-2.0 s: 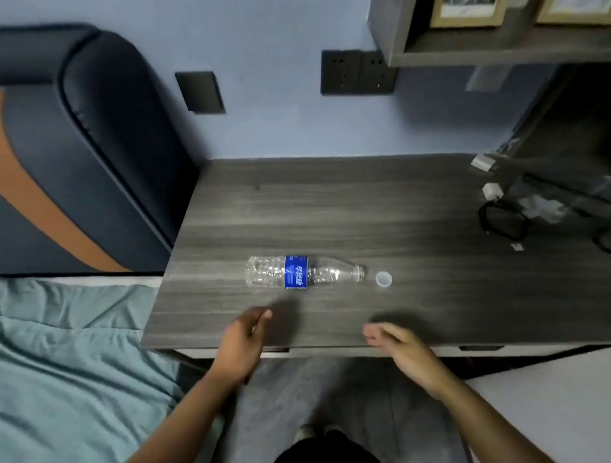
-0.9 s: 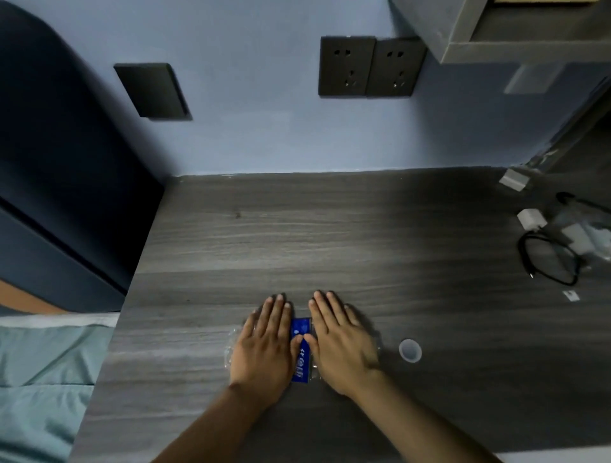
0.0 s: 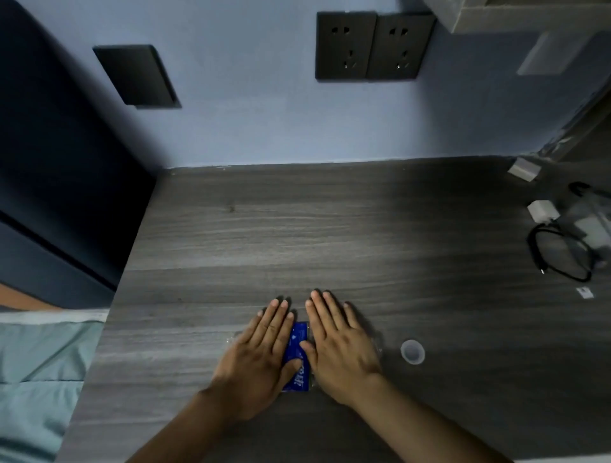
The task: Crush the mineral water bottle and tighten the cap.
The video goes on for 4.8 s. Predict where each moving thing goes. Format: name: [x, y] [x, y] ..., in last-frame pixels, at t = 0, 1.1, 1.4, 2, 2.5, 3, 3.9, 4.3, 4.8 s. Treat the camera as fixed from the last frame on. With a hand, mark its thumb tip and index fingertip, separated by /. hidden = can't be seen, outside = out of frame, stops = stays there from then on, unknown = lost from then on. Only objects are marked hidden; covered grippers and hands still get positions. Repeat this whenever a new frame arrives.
clear plastic water bottle with blue label: [301, 356] [295, 380] [296, 383] [294, 381] [284, 388] [272, 398] [271, 403] [268, 401] [272, 407]
white bottle cap: [412, 352] [415, 347] [415, 345] [382, 348] [378, 359] [367, 369] [369, 376] [363, 365] [367, 366]
left hand: [298, 355]/[284, 336] [345, 363]/[338, 347] [345, 366]/[338, 351] [346, 363]/[341, 346] [340, 371]/[336, 350] [330, 382]/[327, 359] [328, 382]/[325, 356] stops
right hand: [299, 335]/[310, 296] [373, 320]/[364, 297] [404, 355]/[405, 334] [379, 365]/[372, 329] [374, 373]/[370, 342] [368, 384]/[356, 351] [370, 355]/[360, 367] [366, 373]/[357, 352] [364, 365]/[354, 356]

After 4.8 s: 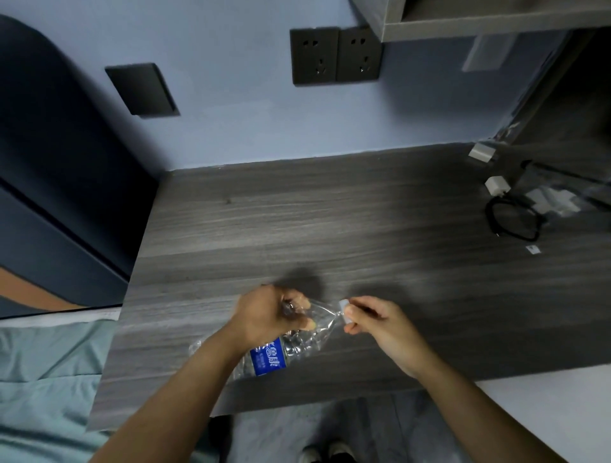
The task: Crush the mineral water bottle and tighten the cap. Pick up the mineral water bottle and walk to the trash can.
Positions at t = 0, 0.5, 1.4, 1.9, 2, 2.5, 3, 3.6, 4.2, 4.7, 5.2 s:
clear plastic water bottle with blue label: [270, 347] [328, 370] outside outside outside outside outside hidden hidden hidden hidden
white bottle cap: [346, 309] [354, 274] [426, 452] outside outside outside outside hidden hidden hidden hidden
left hand: [314, 324]/[310, 306] [338, 319]/[337, 312] [324, 444]/[327, 441] outside outside outside outside outside unknown
right hand: [343, 309]/[335, 304] [322, 361]/[324, 346] outside outside outside outside outside unknown

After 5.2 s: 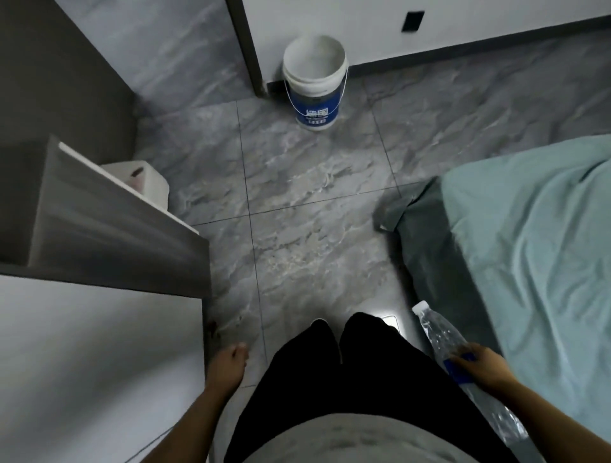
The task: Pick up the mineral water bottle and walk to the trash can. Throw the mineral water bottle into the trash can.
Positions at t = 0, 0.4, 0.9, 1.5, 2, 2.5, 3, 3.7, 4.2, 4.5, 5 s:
clear plastic water bottle with blue label: [462, 367] [465, 278] [423, 148] [422, 90] [399, 28] [390, 15] [346, 13] [315, 90] [313, 111] [311, 112] [310, 96]
white bottle cap: [420, 308] [432, 230] [394, 118] [398, 66] [374, 11] [368, 2] [329, 2] [304, 79] [301, 101] [301, 101] [300, 87]
left hand: [242, 344]/[248, 364] [268, 240]/[276, 254] [258, 193]/[266, 202] [269, 84]/[275, 88] [262, 71]/[270, 68] [267, 23]/[272, 34] [281, 39]/[286, 47] [285, 63]/[283, 61] unknown
right hand: [451, 362]/[454, 364] [456, 281]/[461, 287] [416, 151]/[421, 156] [417, 106]/[419, 101] [394, 36]/[399, 41] [387, 29]/[389, 30] [343, 17]/[347, 21] [311, 89]/[315, 91] [311, 111]/[314, 111] [309, 111]/[315, 111] [314, 95]/[315, 99]

